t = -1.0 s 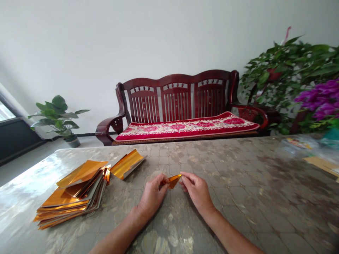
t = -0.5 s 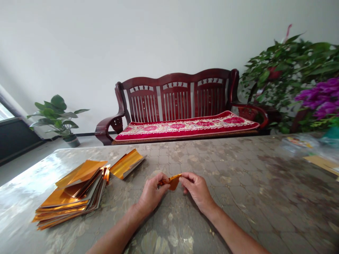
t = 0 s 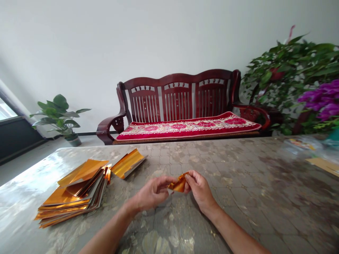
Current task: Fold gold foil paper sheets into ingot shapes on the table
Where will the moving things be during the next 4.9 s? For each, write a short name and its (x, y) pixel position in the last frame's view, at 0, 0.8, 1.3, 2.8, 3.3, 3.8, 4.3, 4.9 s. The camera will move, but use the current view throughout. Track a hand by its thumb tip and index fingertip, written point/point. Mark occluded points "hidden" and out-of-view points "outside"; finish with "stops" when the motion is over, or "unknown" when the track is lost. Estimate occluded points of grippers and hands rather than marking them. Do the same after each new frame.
folded gold foil paper ingot: (179, 184) (176, 183) (174, 190) (172, 197) (172, 199) (173, 198) (174, 195) (174, 195)
left hand: (172, 196)/(178, 184) (167, 184)/(166, 187) (167, 188)/(172, 189) (166, 201)/(170, 193) (169, 195)/(171, 197) (169, 195)/(173, 197) (168, 193)/(168, 196) (169, 196)/(168, 200)
right hand: (184, 173)/(184, 179) (184, 179)/(183, 174) (181, 192)/(174, 190) (178, 199)/(176, 195) (179, 201)/(175, 196) (178, 199)/(176, 198) (180, 196)/(178, 196) (179, 196)/(177, 200)

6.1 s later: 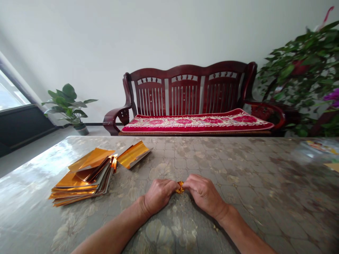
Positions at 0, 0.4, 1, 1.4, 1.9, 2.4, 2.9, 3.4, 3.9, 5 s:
folded gold foil paper ingot: (180, 187) (180, 180) (180, 180) (180, 181) (179, 184) (180, 186) (179, 178) (180, 179) (180, 179) (183, 187)
left hand: (176, 187)/(178, 192) (172, 182)/(172, 181) (171, 181)/(173, 184) (172, 183)/(175, 186) (175, 185)/(174, 189) (174, 187)/(175, 193) (172, 180)/(173, 177) (171, 180)/(175, 176) (175, 180)/(176, 174) (179, 179)/(181, 181)
right hand: (187, 184)/(180, 189) (189, 181)/(186, 176) (188, 180)/(186, 179) (187, 182)/(185, 182) (183, 185)/(184, 187) (184, 184)/(185, 190) (187, 180)/(187, 178) (188, 179)/(187, 176) (188, 179)/(188, 175) (181, 174)/(181, 178)

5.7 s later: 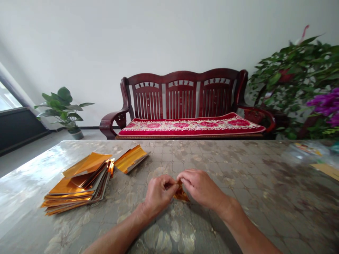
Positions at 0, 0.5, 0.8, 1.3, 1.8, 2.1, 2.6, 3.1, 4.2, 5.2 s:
folded gold foil paper ingot: (181, 193) (172, 175) (174, 178) (175, 179) (173, 188) (173, 188) (174, 191) (173, 193) (173, 192) (173, 183)
left hand: (175, 184)/(176, 188) (169, 170)/(166, 169) (170, 171)/(166, 168) (169, 172)/(168, 167) (176, 182)/(177, 184) (175, 182)/(176, 185) (176, 187)/(176, 190) (175, 189)/(179, 192) (176, 185)/(178, 189) (166, 175)/(171, 173)
right hand: (184, 177)/(178, 182) (184, 182)/(178, 172) (182, 180)/(179, 180) (182, 181)/(182, 182) (180, 184)/(178, 185) (179, 186)/(175, 181) (179, 188)/(174, 185) (180, 187)/(174, 186) (184, 185)/(177, 186) (184, 187)/(183, 190)

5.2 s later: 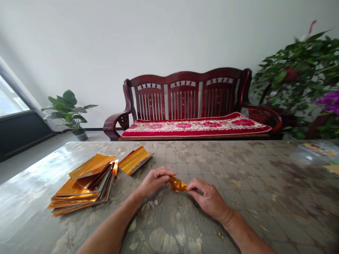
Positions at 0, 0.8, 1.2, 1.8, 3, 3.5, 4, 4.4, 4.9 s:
folded gold foil paper ingot: (178, 185) (178, 187) (178, 186) (185, 202) (179, 181) (180, 178) (180, 181) (179, 181) (180, 184)
left hand: (170, 177)/(175, 174) (172, 178)/(173, 178) (175, 177)/(174, 176) (180, 186)/(179, 174) (178, 175)/(176, 178) (179, 177)/(177, 181) (177, 181)/(175, 181) (177, 178)/(176, 178) (177, 178)/(179, 176)
right hand: (189, 190)/(188, 193) (187, 187)/(189, 189) (188, 190)/(188, 192) (182, 182)/(180, 181) (179, 184)/(183, 186) (184, 180)/(185, 184) (183, 183)/(184, 187) (183, 184)/(183, 188) (187, 186)/(182, 188)

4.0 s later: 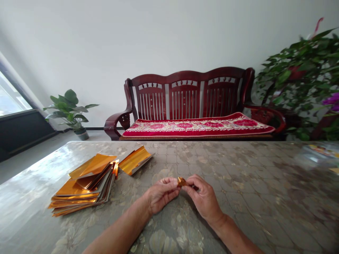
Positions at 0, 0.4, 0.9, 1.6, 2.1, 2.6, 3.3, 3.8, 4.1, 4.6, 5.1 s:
folded gold foil paper ingot: (181, 182) (180, 182) (182, 185) (182, 180) (182, 181) (180, 184) (182, 187) (181, 182) (178, 180) (173, 178) (172, 181)
left hand: (179, 182)/(176, 182) (178, 179)/(177, 180) (178, 179)/(181, 177) (178, 179)/(176, 175) (181, 185)/(183, 186) (180, 186)/(181, 189) (176, 179)/(179, 184) (174, 172)/(171, 177) unknown
right hand: (185, 184)/(185, 188) (185, 186)/(184, 190) (189, 188)/(184, 190) (191, 184)/(186, 187) (188, 187)/(184, 188) (184, 188)/(182, 185) (185, 180)/(181, 181) (190, 175)/(183, 172) (190, 173)/(185, 171) (182, 180)/(178, 176) (177, 183)/(176, 185)

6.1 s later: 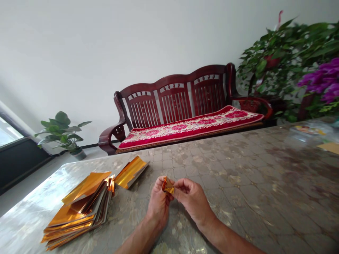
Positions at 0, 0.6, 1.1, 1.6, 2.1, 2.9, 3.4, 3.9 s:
folded gold foil paper ingot: (168, 187) (168, 181) (173, 180) (176, 180) (175, 186) (180, 191) stops
left hand: (173, 183)/(169, 183) (162, 176)/(160, 179) (162, 178)/(161, 181) (166, 180)/(163, 186) (166, 187)/(169, 183) (170, 194)/(178, 194) (171, 195)/(177, 197) (172, 196)/(176, 200)
right hand: (168, 187)/(173, 189) (177, 191)/(174, 189) (182, 181)/(178, 174) (185, 180)/(180, 175) (188, 185)/(179, 184) (189, 191)/(183, 193) (189, 193)/(183, 195) (188, 193)/(181, 197)

